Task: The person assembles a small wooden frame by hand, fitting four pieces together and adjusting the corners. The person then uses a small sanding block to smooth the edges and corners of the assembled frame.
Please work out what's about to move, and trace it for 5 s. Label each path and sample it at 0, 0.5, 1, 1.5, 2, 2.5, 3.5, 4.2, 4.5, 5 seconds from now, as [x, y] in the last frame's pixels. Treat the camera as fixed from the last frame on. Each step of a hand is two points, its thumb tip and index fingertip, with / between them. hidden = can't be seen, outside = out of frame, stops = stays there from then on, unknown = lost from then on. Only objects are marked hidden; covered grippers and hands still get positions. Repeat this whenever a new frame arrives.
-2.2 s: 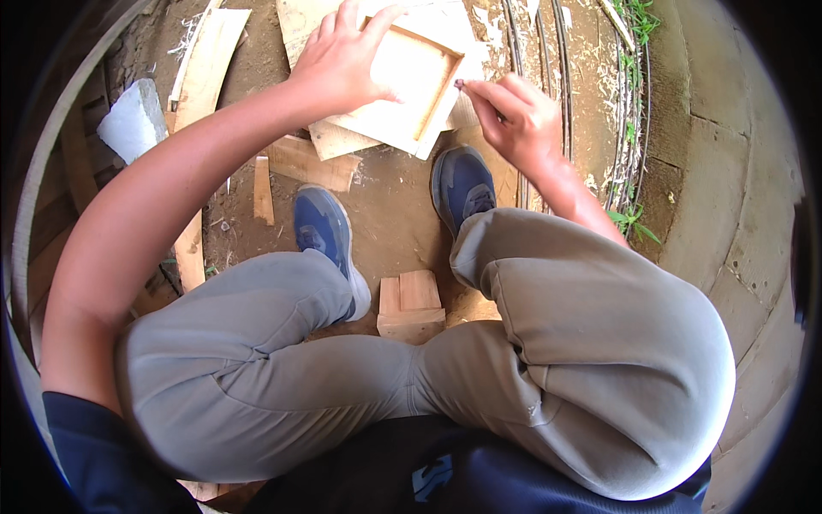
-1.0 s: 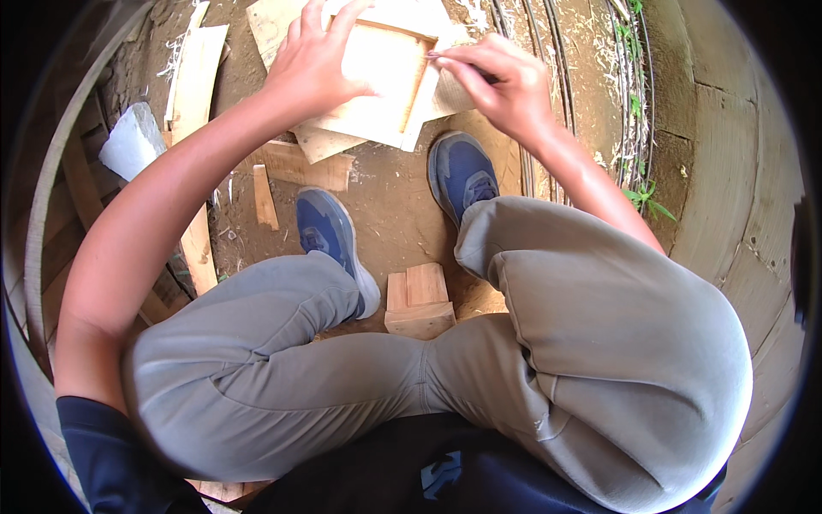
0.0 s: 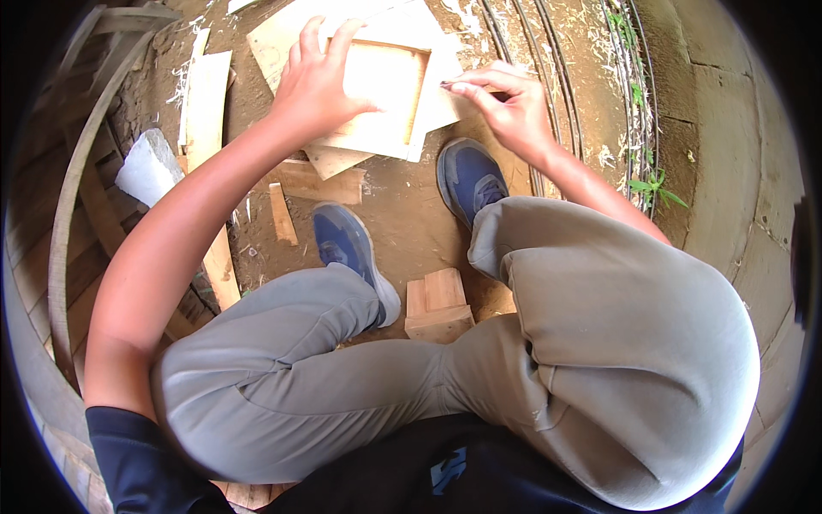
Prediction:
small thin dark hand tool: [471, 90] [426, 78] [428, 79] [459, 63] [460, 86] [475, 57] [466, 68] [453, 59] [450, 59] [461, 78]
left hand: [366, 102]/[360, 20] [384, 104]/[348, 24] [388, 103]/[356, 21] [385, 102]/[354, 20] [383, 104]/[353, 26] [379, 103]/[345, 25] [379, 105]/[344, 31] [383, 106]/[343, 29] [372, 97]/[361, 16] [371, 97]/[360, 17]
right hand: [460, 85]/[453, 79] [440, 69]/[438, 69] [440, 59]/[440, 57] [471, 48]/[480, 54] [448, 85]/[439, 74] [461, 52]/[455, 44] [454, 65]/[446, 55] [442, 59]/[441, 52] [438, 59]/[434, 53] [443, 75]/[448, 70]

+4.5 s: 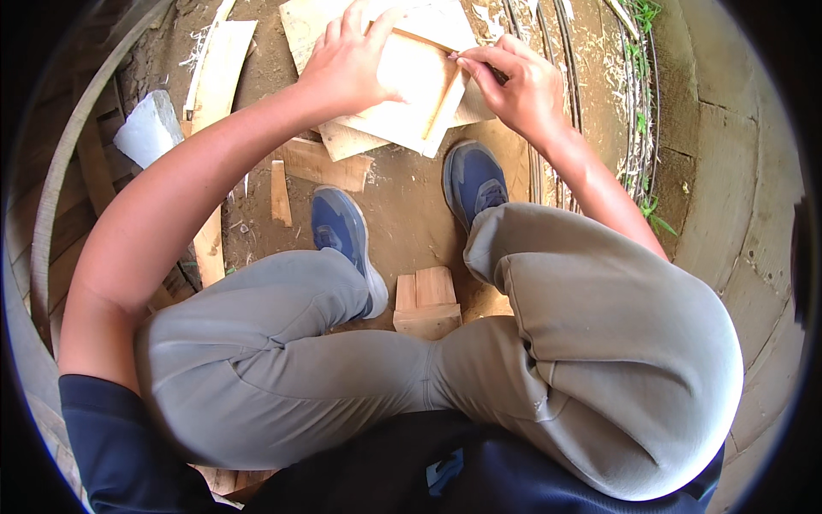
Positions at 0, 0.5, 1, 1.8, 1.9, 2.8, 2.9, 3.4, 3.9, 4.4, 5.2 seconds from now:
small thin dark hand tool: [479, 66] [486, 84] [480, 75] [469, 80] [464, 79] [470, 83] [471, 83] [481, 69] [482, 67] [490, 66] [490, 59]
left hand: [394, 89]/[399, 10] [392, 90]/[397, 10] [391, 92]/[398, 12] [394, 96]/[373, 16] [393, 97]/[371, 17] [398, 94]/[395, 12] stops
right hand: [467, 63]/[465, 57] [470, 79]/[474, 75] [467, 74]/[471, 69] [468, 82]/[463, 69] [466, 84]/[457, 71] [461, 80]/[459, 73] [463, 79]/[461, 72] [468, 67]/[466, 57] [472, 62]/[471, 51] [477, 60]/[478, 54] [488, 52]/[480, 47]

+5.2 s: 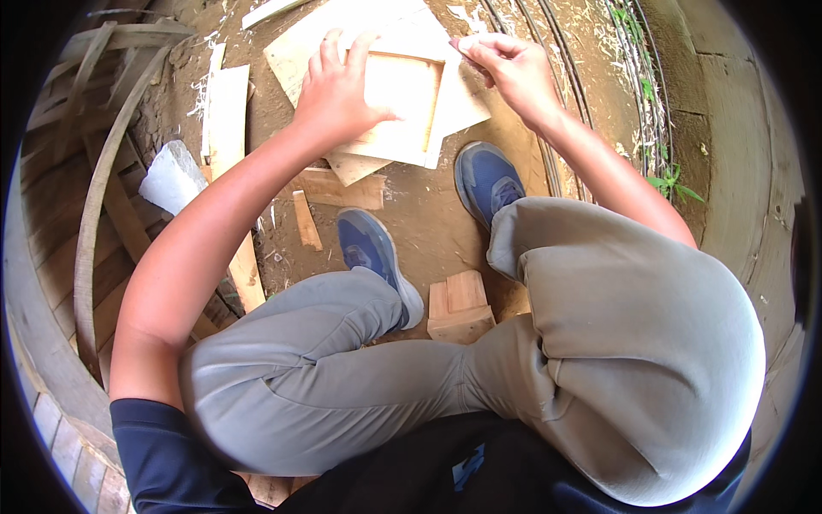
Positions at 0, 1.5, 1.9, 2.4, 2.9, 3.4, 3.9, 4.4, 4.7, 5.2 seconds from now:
small square wooden frame: [388, 98] [388, 98] [390, 98] [388, 98] [390, 98] [390, 99] [390, 98] [390, 98] [385, 100] [373, 122]
small thin dark hand tool: [473, 57] [481, 68] [476, 74] [479, 72] [472, 57] [481, 52] [477, 51] [477, 57] [496, 58] [432, 50]
left hand: [389, 111]/[375, 31] [388, 112]/[371, 32] [388, 110]/[374, 30] [388, 111]/[375, 32] [389, 109]/[375, 32] [387, 109]/[374, 32] [387, 108]/[372, 30] [389, 109]/[373, 31] [383, 91]/[359, 35] [379, 87]/[357, 63]
right hand: [468, 50]/[460, 47] [476, 55]/[471, 62] [471, 57]/[467, 62] [470, 63]/[469, 66] [464, 48]/[464, 49] [470, 41]/[470, 45] [469, 47]/[466, 44] [466, 57]/[463, 54] [485, 56]/[486, 58] [422, 49]/[424, 49]

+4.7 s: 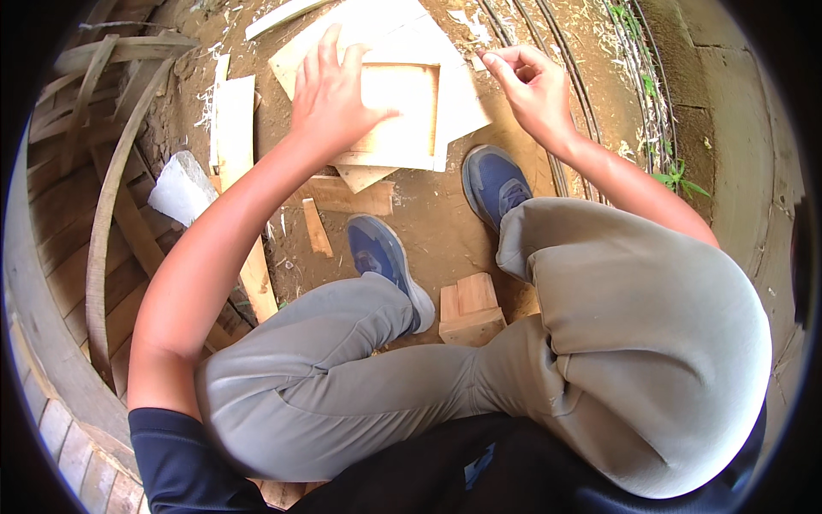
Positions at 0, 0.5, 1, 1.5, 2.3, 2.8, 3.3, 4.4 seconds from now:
small square wooden frame: [392, 107] [381, 129] stops
small thin dark hand tool: [498, 62] [435, 56] [439, 61] [429, 53] [429, 52] [426, 50] [426, 51] [472, 57]
left hand: [389, 98]/[363, 43] [385, 94]/[362, 71] [386, 92]/[366, 67] [385, 93]/[364, 67] [386, 94]/[363, 69] [386, 92]/[364, 68] [387, 93]/[363, 68] [396, 81]/[413, 58]
right hand: [488, 60]/[489, 62] [425, 55]/[428, 55] [422, 57]/[430, 59] [421, 51]/[425, 51] [418, 54]/[423, 51] [422, 48]/[426, 57] [417, 49]/[419, 44] [468, 54]/[471, 58]

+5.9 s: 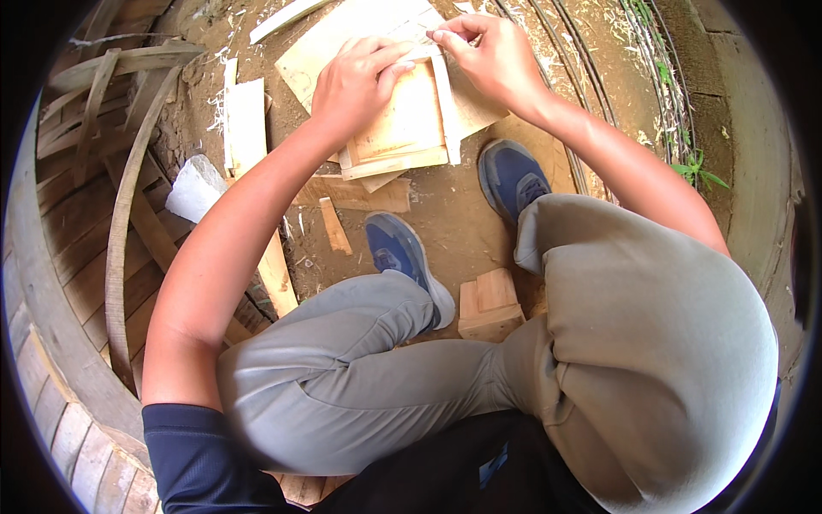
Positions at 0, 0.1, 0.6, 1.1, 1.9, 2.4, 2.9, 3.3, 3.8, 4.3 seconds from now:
small thin dark hand tool: [450, 37] [455, 43] [457, 44] [448, 39] [456, 39] [445, 37] [447, 40] [466, 42] [459, 51] [454, 49]
left hand: [410, 66]/[406, 47] [415, 70]/[409, 48] [423, 87]/[410, 45] stops
right hand: [438, 35]/[445, 31] [441, 41]/[448, 39] [442, 40]/[449, 39] [450, 36]/[457, 49] [449, 34]/[456, 39] [443, 32]/[448, 37] [450, 38]/[452, 36] [456, 37]/[464, 35] [449, 44]/[457, 53] [449, 40]/[455, 53]

